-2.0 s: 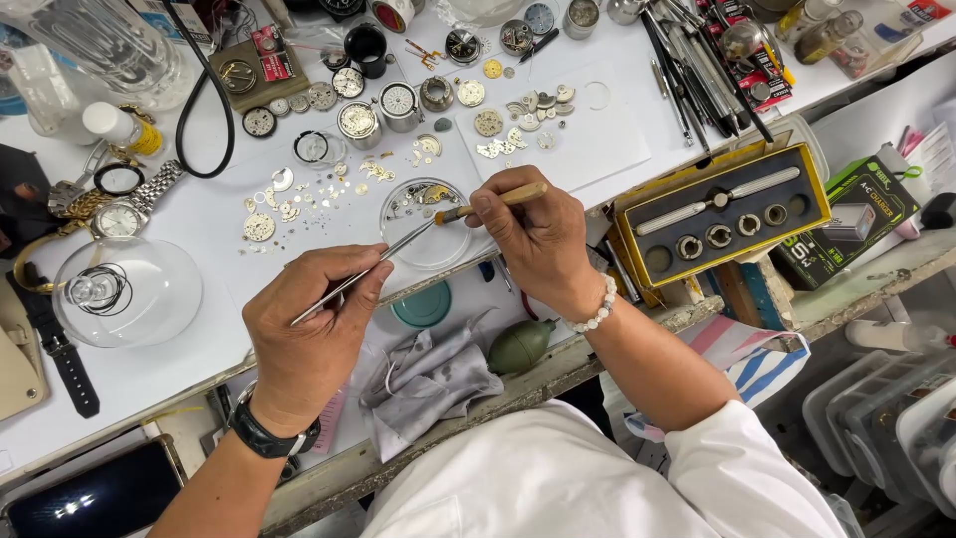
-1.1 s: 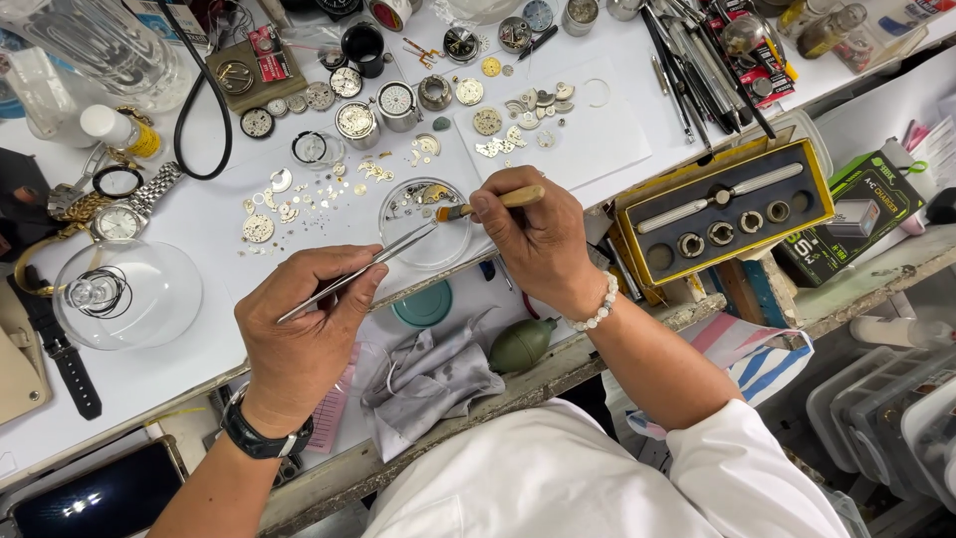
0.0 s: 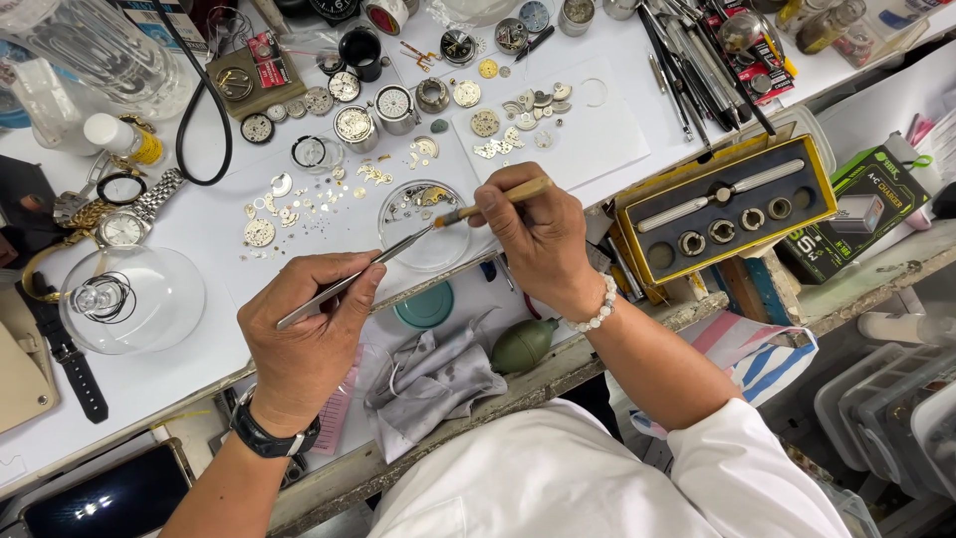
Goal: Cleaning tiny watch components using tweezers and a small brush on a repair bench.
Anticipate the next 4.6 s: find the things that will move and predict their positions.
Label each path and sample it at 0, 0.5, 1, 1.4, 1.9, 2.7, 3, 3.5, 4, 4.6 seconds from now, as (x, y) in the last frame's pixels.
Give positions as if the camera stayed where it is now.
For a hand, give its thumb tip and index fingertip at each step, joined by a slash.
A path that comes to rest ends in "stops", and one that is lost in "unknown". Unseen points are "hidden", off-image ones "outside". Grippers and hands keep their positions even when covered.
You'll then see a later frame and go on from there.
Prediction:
steel tweezers: (354, 278) (344, 277) (346, 278) (350, 276) (350, 276) (351, 276) (352, 277) (471, 147) (530, 116) (312, 263)
small wooden-handled brush: (490, 203) (485, 198) (483, 194) (486, 194) (486, 200) (487, 202) (497, 208) (511, 252) (515, 253) (504, 204)
tiny silver watch part: (432, 227) (433, 231) (429, 228) (430, 226) (431, 227) (434, 225) (435, 227) (545, 137) (588, 120) hidden
left hand: (375, 265)/(363, 264) (365, 267)/(350, 263) (369, 269)/(355, 267) (372, 264)/(359, 262) (372, 260)/(359, 262) (371, 263)/(358, 265) (375, 264)/(360, 264) (500, 132)/(494, 136) (554, 110)/(553, 107) (341, 252)/(322, 240)
right hand: (487, 187)/(482, 199) (478, 184)/(473, 192) (478, 180)/(473, 188) (485, 178)/(479, 191) (477, 188)/(472, 200) (479, 184)/(472, 198) (497, 193)/(489, 205) (512, 250)/(499, 244) (515, 253)/(502, 247) (512, 209)/(495, 191)

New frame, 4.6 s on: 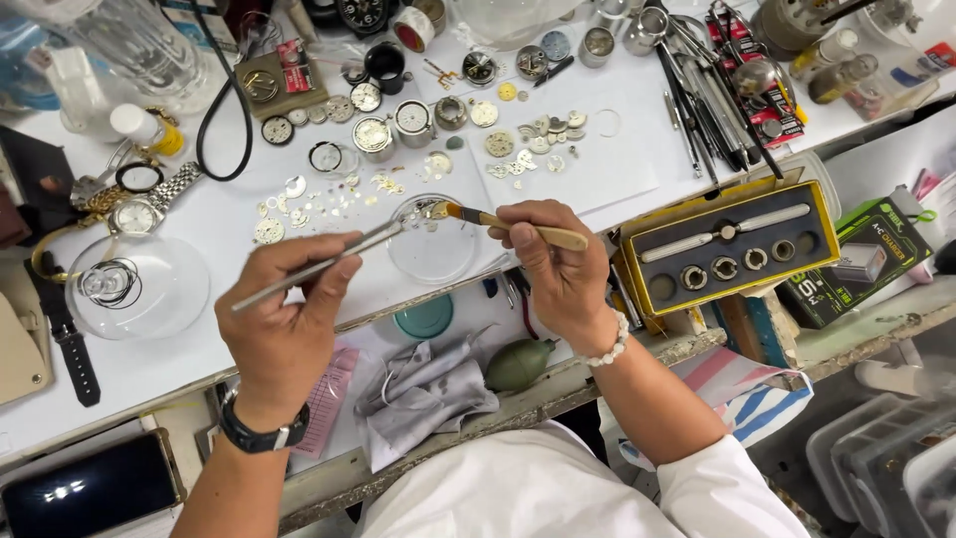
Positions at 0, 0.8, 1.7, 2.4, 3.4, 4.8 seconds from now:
steel tweezers: (323, 267) (336, 283) (354, 300) (355, 299) stops
small wooden-handled brush: (514, 226) (482, 212) (486, 220) (478, 216) (467, 216) (502, 198)
tiny round watch gear: hidden (403, 224) (432, 250) (429, 248) (428, 248) (439, 250)
left hand: (352, 260)/(335, 247) (357, 270)/(347, 267) (380, 284)/(369, 283) (378, 285)/(368, 281) (380, 286)/(370, 282) (385, 292)/(371, 285)
right hand: (521, 232)/(506, 212) (486, 204)/(466, 204) (476, 203)/(469, 219) (471, 198)/(456, 222) (460, 199)/(450, 220) (509, 177)/(484, 198)

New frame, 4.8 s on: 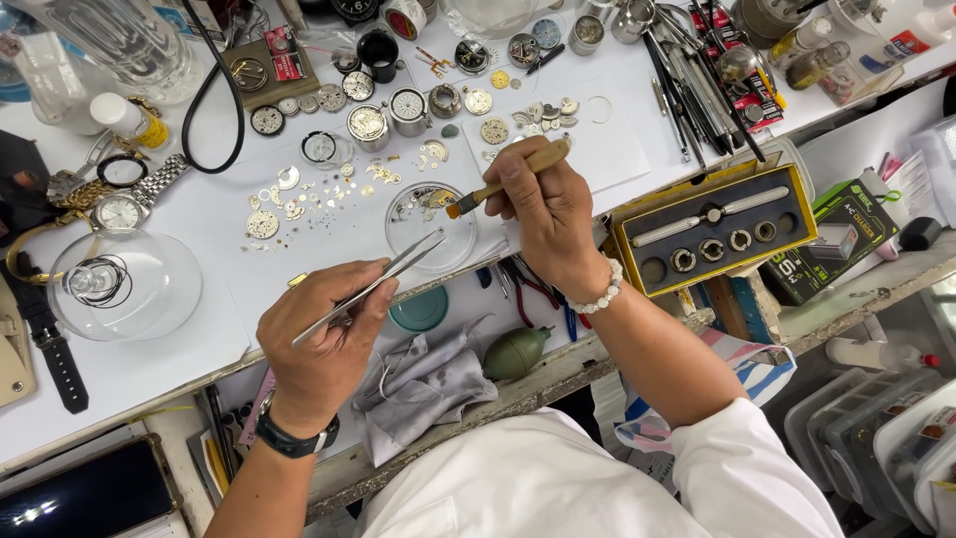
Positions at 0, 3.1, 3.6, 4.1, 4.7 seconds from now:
steel tweezers: (369, 288) hidden (419, 202) (360, 239) (351, 218)
small wooden-handled brush: (506, 181) hidden (493, 154) (540, 179) (513, 220)

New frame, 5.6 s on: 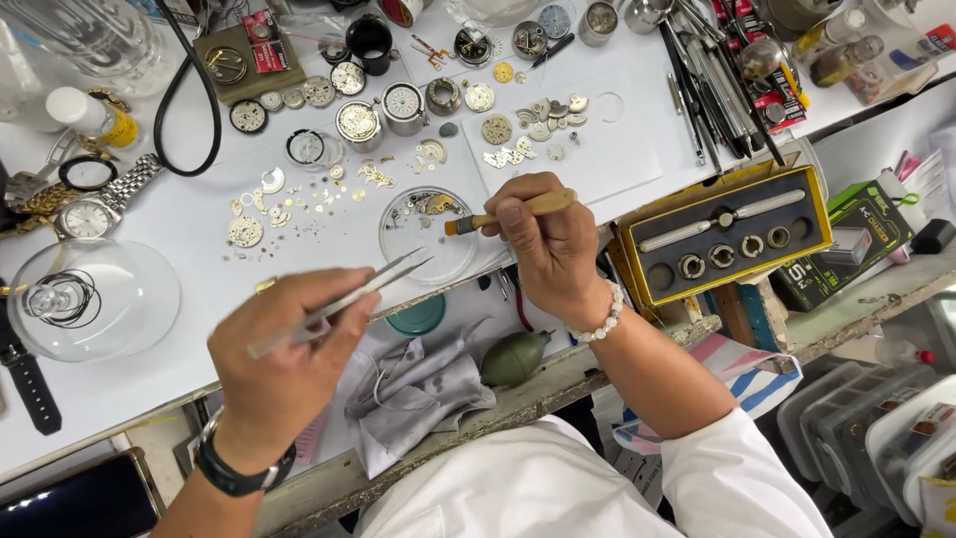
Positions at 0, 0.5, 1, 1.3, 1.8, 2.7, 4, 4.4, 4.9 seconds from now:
steel tweezers: (341, 302) (383, 324) (392, 328) (401, 324) (398, 332) (395, 327) (349, 267) (346, 299) (359, 311)
small wooden-handled brush: (508, 214) (495, 228) (496, 232) (495, 208) (486, 209) (527, 254) (530, 225) (507, 196) (497, 212)
tiny round watch gear: (439, 243) (439, 240) (445, 245) (445, 243) (437, 247) (447, 235) hidden (421, 227) (437, 250)
left hand: (371, 300)/(358, 279) (388, 318)/(398, 310) (389, 319)/(406, 320) (396, 326)/(412, 325) (406, 329)/(406, 329) (406, 314)/(414, 316) (399, 248)/(389, 234) (371, 287)/(358, 276) (382, 299)/(373, 294)
right hand: (512, 208)/(494, 212) (490, 224)/(482, 228) (491, 231)/(484, 230) (479, 202)/(481, 208) (472, 198)/(477, 210) (538, 250)/(514, 247) (540, 225)/(517, 209) (513, 183)/(487, 186) (490, 199)/(477, 212)

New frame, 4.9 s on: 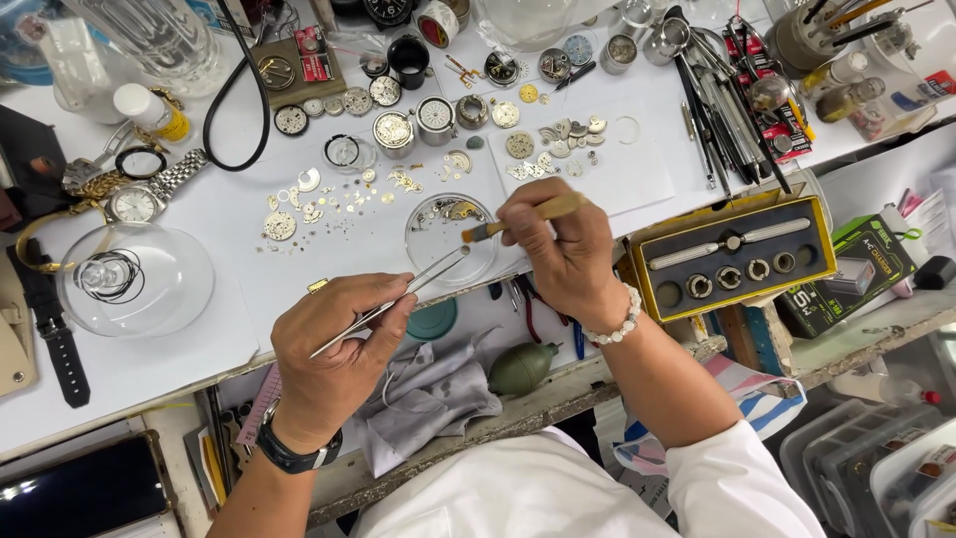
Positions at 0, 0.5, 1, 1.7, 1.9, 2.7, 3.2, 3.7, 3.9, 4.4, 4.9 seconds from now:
steel tweezers: (388, 303) (389, 313) (397, 327) (412, 319) (421, 327) (363, 262) (360, 240) (363, 242) (356, 204) (511, 122) (424, 166)
small wooden-handled brush: (521, 218) (523, 207) (504, 224) (496, 213) (506, 204) (508, 229) (495, 231) (520, 246) (537, 276) (547, 279) (559, 244)
tiny round watch gear: (465, 250) (469, 259) (469, 259) (472, 253) (473, 251) (458, 267) (457, 263) (462, 261) (474, 225) (574, 176) hidden
left hand: (410, 293)/(402, 287) (412, 306)/(406, 292) (412, 320)/(423, 317) (420, 310)/(433, 316) (427, 314)/(434, 320) (388, 256)/(382, 252) (390, 238)/(379, 235) (387, 240)/(378, 239) (393, 201)/(382, 204) (539, 133)/(528, 133) (469, 175)/(450, 144)
right hand: (516, 205)/(501, 218) (517, 195)/(513, 221) (486, 206)/(490, 231) (479, 191)/(477, 213) (493, 187)/(497, 211) (479, 224)/(491, 234) (464, 227)/(473, 230) (500, 237)/(517, 256) (541, 281)/(523, 265) (551, 283)/(535, 270) (574, 242)/(551, 232)

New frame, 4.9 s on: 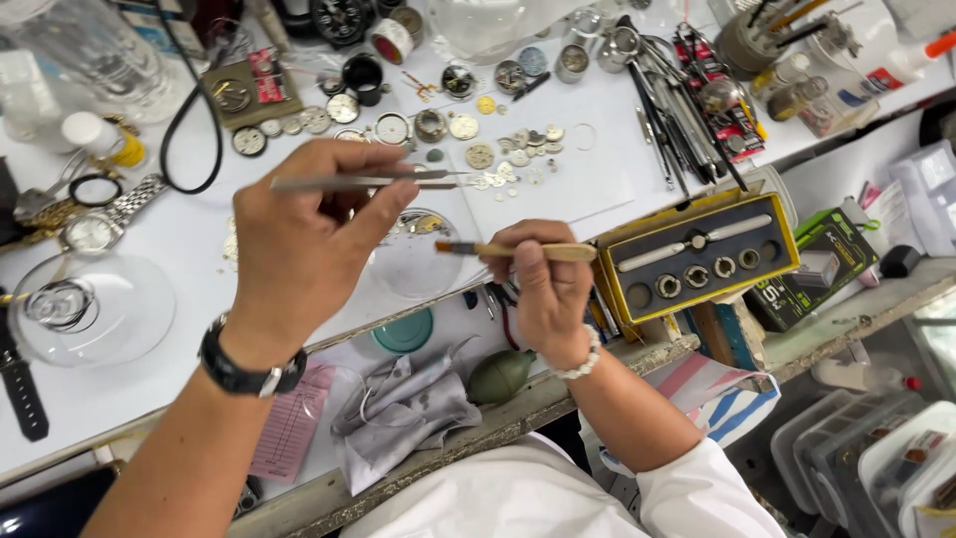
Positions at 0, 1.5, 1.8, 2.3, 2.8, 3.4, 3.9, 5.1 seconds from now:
steel tweezers: (369, 181) (366, 335) (362, 353) (359, 357) (363, 353) (367, 349) stops
small wooden-handled brush: (514, 251) (478, 267) (464, 230) (426, 224) (433, 222) (444, 226) (438, 226) (478, 228)
gold watch plate: (427, 224) (419, 238) (423, 257) (425, 255) stops
left hand: (414, 188)/(394, 158) (355, 335)/(380, 326) (344, 348)/(374, 343) (348, 341)/(375, 344) (354, 346)/(377, 345) (350, 350)/(379, 344) (358, 348)/(381, 345) (349, 329)/(366, 342)
right hand: (527, 248)/(507, 239) (459, 265)/(456, 258) (431, 228)/(450, 241) (404, 215)/(414, 224) (413, 209)/(419, 223) (427, 211)/(436, 224) (421, 216)/(427, 224) (462, 214)/(463, 227)

